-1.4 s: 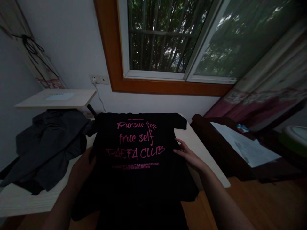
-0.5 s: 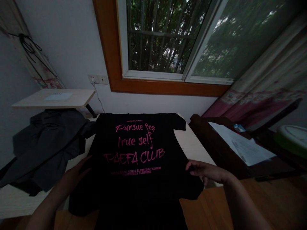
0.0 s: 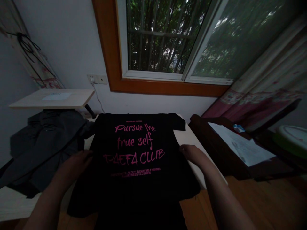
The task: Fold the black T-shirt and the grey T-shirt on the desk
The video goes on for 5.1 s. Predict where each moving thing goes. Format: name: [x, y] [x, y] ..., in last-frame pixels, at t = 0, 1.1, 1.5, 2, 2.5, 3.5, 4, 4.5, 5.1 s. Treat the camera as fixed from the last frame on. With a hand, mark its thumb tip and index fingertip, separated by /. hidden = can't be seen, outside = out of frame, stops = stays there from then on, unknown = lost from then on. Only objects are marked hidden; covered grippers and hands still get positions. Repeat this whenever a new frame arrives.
black T-shirt with pink lettering: [134, 158] [135, 159] [135, 158] [135, 158] [135, 156] [134, 150] [134, 148] stops
right hand: [179, 149]/[179, 153] [159, 133]/[160, 127] [167, 135]/[167, 131] [167, 133]/[168, 129] [166, 131]/[168, 127] [164, 125]/[166, 122] [164, 126]/[165, 122] [168, 129]/[169, 125] [168, 128]/[169, 124]

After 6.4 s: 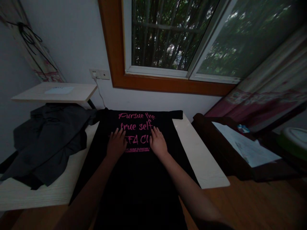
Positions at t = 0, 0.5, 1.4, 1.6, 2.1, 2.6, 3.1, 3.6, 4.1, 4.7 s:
left hand: [125, 140]/[126, 132] [107, 146]/[107, 138] [106, 155]/[108, 152] [107, 153]/[107, 154] [108, 153]/[108, 154] [102, 159]/[103, 156] [106, 160]/[109, 151] [129, 148]/[131, 140] [118, 145]/[117, 136] [106, 147]/[105, 139]
right hand: [152, 137]/[151, 129] [171, 140]/[169, 136] [178, 140]/[177, 140] [178, 140]/[178, 141] [179, 140]/[180, 141] [179, 143]/[181, 142] [179, 142]/[178, 141] [144, 139]/[144, 133] [159, 137]/[160, 131] [174, 136]/[174, 132]

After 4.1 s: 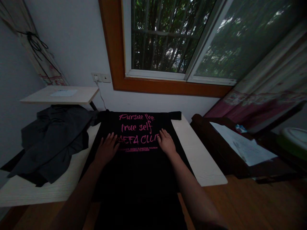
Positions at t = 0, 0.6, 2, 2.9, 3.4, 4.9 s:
black T-shirt with pink lettering: [136, 140] [136, 140] [136, 140] [136, 150] [136, 150] [138, 168]
left hand: [118, 145]/[118, 137] [106, 147]/[106, 139] [95, 152]/[88, 153] [91, 158]/[86, 161] [98, 145]/[93, 147] [97, 145]/[93, 148]
right hand: [158, 137]/[159, 131] [172, 136]/[172, 132] [178, 142]/[180, 140] [181, 147]/[183, 142] [175, 136]/[177, 136] [177, 135]/[177, 135]

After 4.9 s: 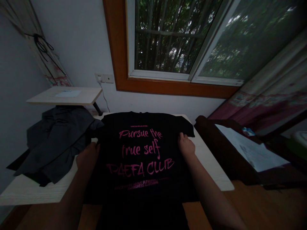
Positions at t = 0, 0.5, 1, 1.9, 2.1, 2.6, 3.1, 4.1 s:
black T-shirt with pink lettering: [141, 170] [141, 173] [141, 177] [142, 182] stops
left hand: [100, 145]/[96, 148] [97, 152]/[94, 153] [93, 165]/[89, 168] [130, 141]/[127, 133] [127, 137]/[123, 130] [120, 128]/[117, 123] stops
right hand: [180, 137]/[181, 137] [182, 144]/[184, 143] [188, 153]/[190, 152] [143, 139]/[144, 132] [145, 135]/[146, 129] [156, 126]/[157, 121] [161, 126]/[162, 121] [164, 126]/[164, 121]

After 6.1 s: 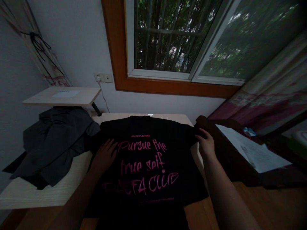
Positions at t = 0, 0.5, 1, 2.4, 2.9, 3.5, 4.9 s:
left hand: [116, 151]/[117, 143] [116, 151]/[117, 144] [116, 151]/[118, 144] [116, 151]/[117, 144] [116, 151]/[118, 144] [116, 151]/[117, 143] [117, 144]/[116, 137]

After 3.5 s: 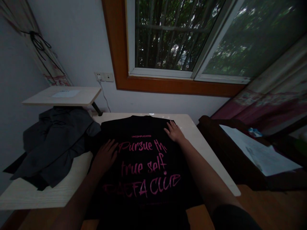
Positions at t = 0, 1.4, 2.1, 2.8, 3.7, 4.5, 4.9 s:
left hand: [116, 152]/[118, 144] [118, 145]/[116, 137] [123, 135]/[120, 129] [125, 132]/[123, 126] [122, 150]/[123, 142] [99, 136]/[98, 134] [110, 128]/[108, 126]
right hand: [165, 129]/[168, 123] [175, 133]/[176, 129] [177, 130]/[179, 129] [175, 131]/[173, 126] [172, 147]/[171, 138] stops

